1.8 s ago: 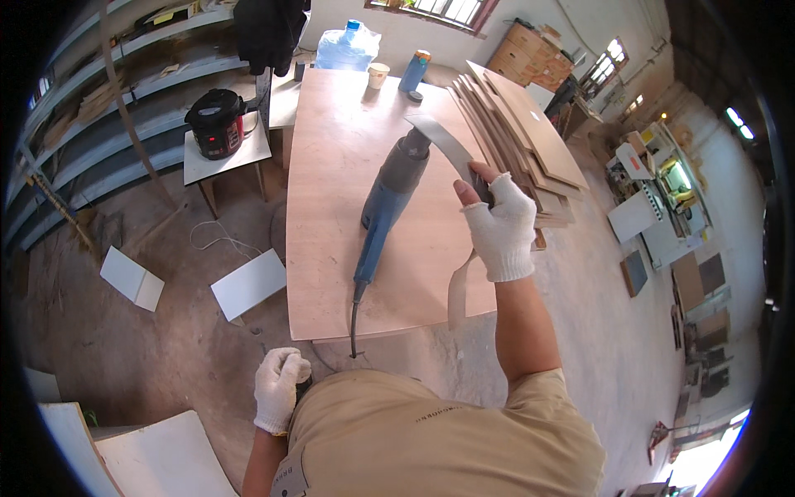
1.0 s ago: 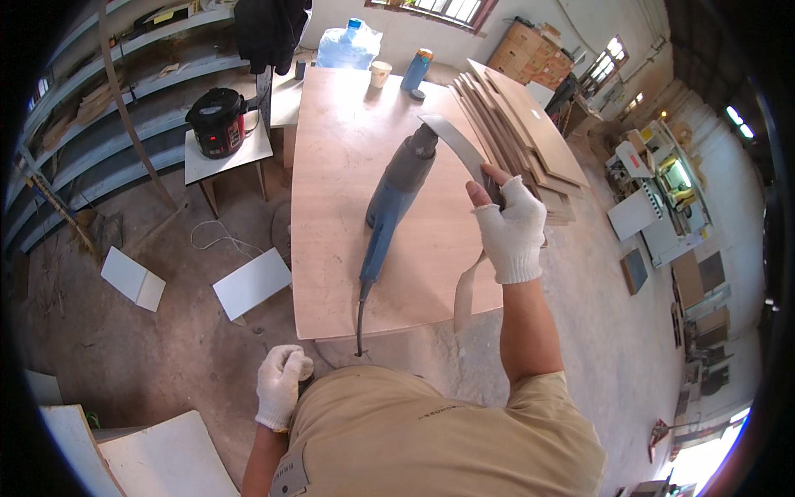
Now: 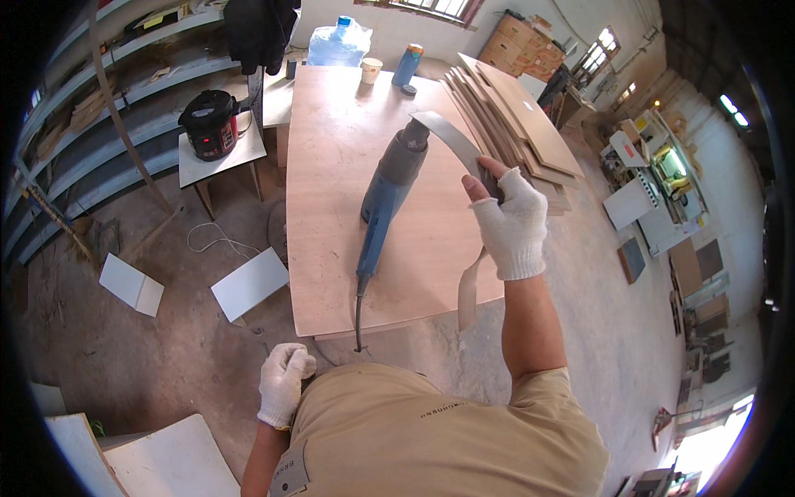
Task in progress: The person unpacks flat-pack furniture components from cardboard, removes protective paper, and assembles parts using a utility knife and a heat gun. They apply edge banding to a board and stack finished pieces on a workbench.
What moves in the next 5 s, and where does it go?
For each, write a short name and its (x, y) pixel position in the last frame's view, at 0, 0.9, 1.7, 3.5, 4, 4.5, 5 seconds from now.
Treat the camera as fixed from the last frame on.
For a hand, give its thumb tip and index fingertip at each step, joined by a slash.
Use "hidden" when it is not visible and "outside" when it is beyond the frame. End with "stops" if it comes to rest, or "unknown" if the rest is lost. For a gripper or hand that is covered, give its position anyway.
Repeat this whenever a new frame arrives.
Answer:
edge banding strip: (487, 180) (487, 174) (481, 172) (466, 308) (510, 305) (377, 276) (223, 458)
blue heat gun: (390, 190) (390, 190) (390, 190) (370, 196) (400, 190) (424, 117) (424, 117)
left hand: (300, 351)/(305, 351) (299, 354)/(304, 352) (301, 350)/(307, 351) (381, 219)/(384, 232) (395, 220)/(403, 231) (211, 474)/(205, 468) unknown
right hand: (466, 181)/(483, 165) (470, 171)/(486, 155) (461, 172)/(477, 156) (517, 256)/(492, 240) (533, 270)/(504, 254) (366, 195)/(333, 189) (159, 442)/(159, 431)

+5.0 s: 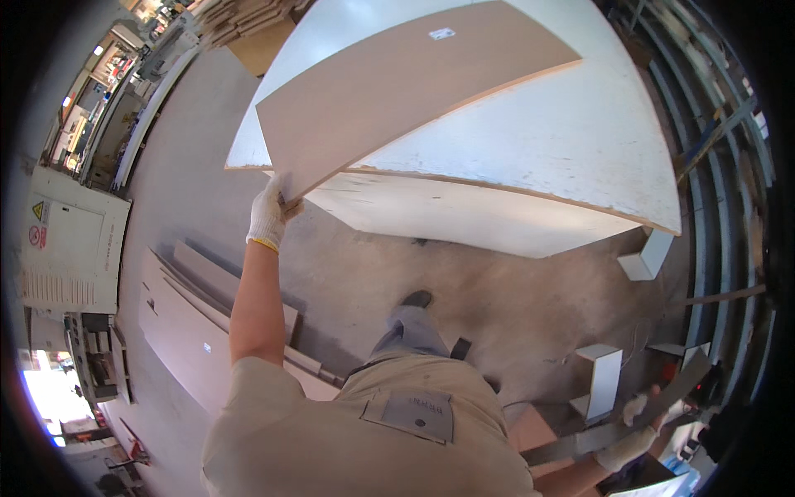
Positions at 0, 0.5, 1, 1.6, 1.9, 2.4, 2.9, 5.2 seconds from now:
edge banding strip: (615, 431) (527, 362) (356, 352) (303, 298) (310, 290) (311, 292) (317, 290) (414, 389)
brown wooden board with label: (397, 87) (391, 121) (391, 121) (355, 150) (351, 160) (362, 152) (360, 158) (398, 101)
left hand: (282, 177)/(293, 184) (336, 220)/(327, 225) (350, 232)/(357, 219) (360, 242)/(371, 236) (356, 241)/(371, 247) (355, 236)/(360, 226) (362, 247)/(381, 264) (357, 321)/(363, 330)
right hand: (665, 415)/(659, 391) (573, 332)/(561, 318) (358, 358)/(366, 349) (294, 297)/(312, 305) (301, 290)/(319, 295) (302, 291)/(319, 296) (306, 289)/(322, 295) (408, 348)/(416, 354)

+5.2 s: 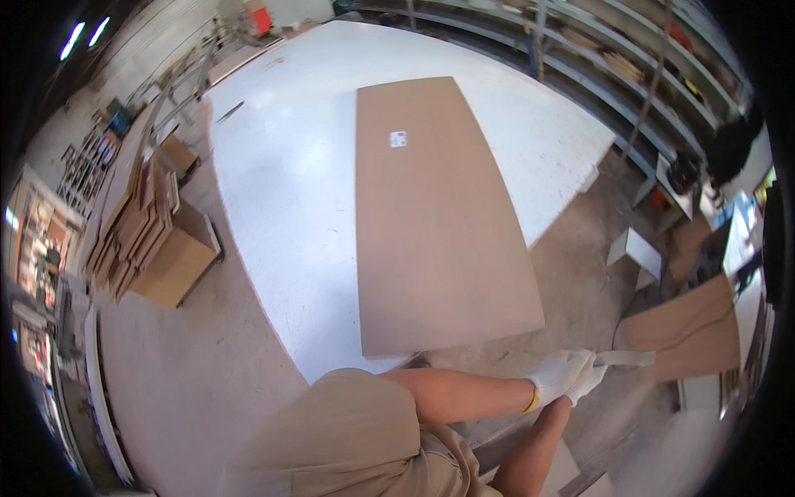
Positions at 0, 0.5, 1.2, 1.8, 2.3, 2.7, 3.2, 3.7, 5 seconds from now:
edge banding strip: (615, 358) (637, 344) (560, 425) (534, 409) (537, 385) (544, 376) (542, 366) (541, 364) (537, 354)
brown wooden board with label: (435, 211) (435, 211) (435, 211) (421, 255) (428, 255) (427, 255) (428, 253) (429, 258) (431, 260)
white work glove with yellow cuff: (562, 375) (588, 340) (454, 361) stops
left hand: (588, 356)/(582, 364) (551, 377)/(551, 344) (490, 365)/(491, 366) (521, 313)/(507, 301) (530, 309)/(520, 295) (531, 306)/(523, 301) (531, 303)/(527, 293) stops
right hand: (586, 351)/(587, 350) (612, 342)/(615, 338) (598, 401)/(604, 390) (545, 404)/(532, 398) (540, 393)/(543, 380) (547, 383)/(543, 374) (545, 371)/(544, 362) (541, 372)/(542, 362) (533, 352)/(534, 341)

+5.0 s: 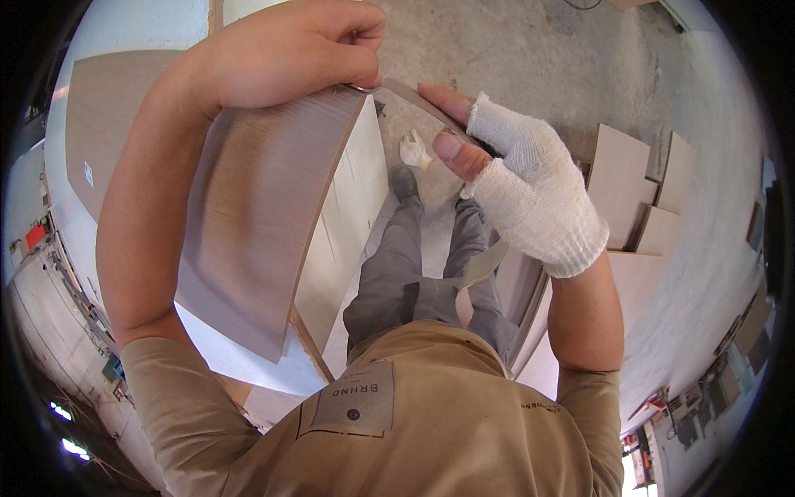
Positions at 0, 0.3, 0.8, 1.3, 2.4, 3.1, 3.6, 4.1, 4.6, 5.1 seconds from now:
edge banding strip: (460, 130) (460, 142) (458, 155) (463, 145) (669, 81) (581, 171) (543, 197) (515, 227) (530, 248) (603, 234)
brown wooden board with label: (205, 193) (205, 194) (175, 154) (175, 157) (167, 148) (169, 146) (168, 141) (162, 153) (161, 170) (129, 170)
left hand: (359, 73)/(335, 58) (350, 82)/(341, 54) (327, 147)/(351, 88) (338, 137)/(348, 87) (325, 143)/(339, 86) (336, 150)/(364, 107) (348, 148)/(373, 112) (341, 139)/(367, 101) (355, 136)/(382, 112) (350, 125)/(341, 115)
right hand: (442, 146)/(432, 105) (447, 161)/(434, 120) (446, 169)/(433, 118) (450, 166)/(438, 116) (636, 85)/(606, 36) (573, 115)/(550, 108) (541, 156)/(538, 138) (517, 226)/(504, 203) (532, 228)/(523, 207) (619, 224)/(598, 200)

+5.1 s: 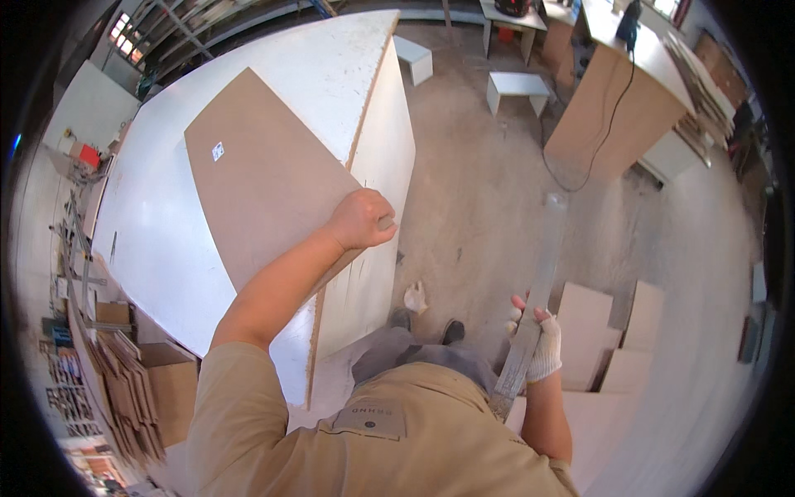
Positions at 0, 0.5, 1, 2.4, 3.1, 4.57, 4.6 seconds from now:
brown wooden board with label: (271, 180) (269, 195) (271, 188) (241, 229) (115, 380) (94, 392) (85, 397)
left hand: (390, 225)/(388, 218) (408, 224)/(404, 221) (297, 355)/(272, 349) (239, 402)/(256, 392) (139, 431)/(148, 425) (116, 419)/(113, 420) (116, 418)/(113, 419)

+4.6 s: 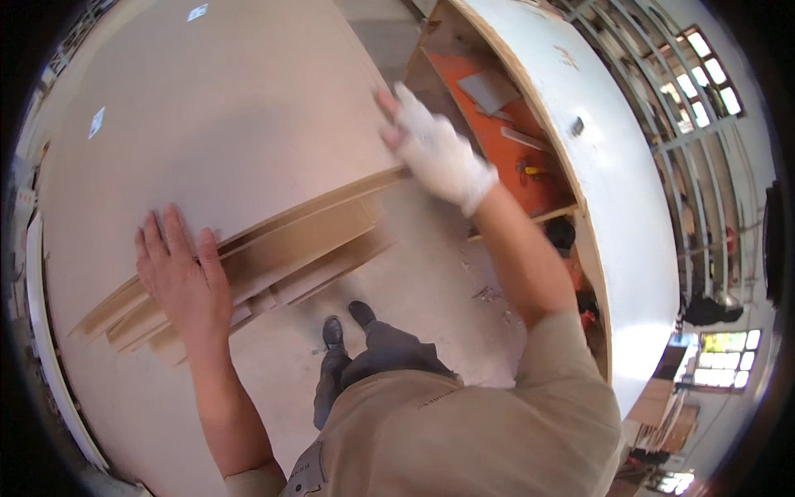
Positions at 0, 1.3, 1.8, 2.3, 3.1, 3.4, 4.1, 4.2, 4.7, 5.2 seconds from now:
brown wooden board with label: (261, 106) hidden hidden hidden (242, 64) stops
white work glove with yellow cuff: hidden hidden (546, 394) (539, 388) (566, 436) (537, 413) (476, 247) (468, 236) (452, 88) (458, 25)
left hand: (199, 235)/(166, 209) (675, 366)/(679, 356) (623, 409)/(633, 390) (632, 405)/(641, 390) (553, 440)/(545, 431) (519, 409)/(506, 399) (464, 272)/(452, 273) (463, 250)/(451, 239) (445, 114)/(444, 121) (420, 28)/(431, 32)
right hand: (380, 134)/(374, 91) (578, 462)/(580, 455) (527, 421)/(524, 418) (519, 392)/(519, 388) (539, 430)/(541, 423) (531, 413)/(526, 404) (479, 259)/(474, 253) (470, 241)/(466, 235) (456, 98)/(451, 98) (461, 59)/(459, 64)

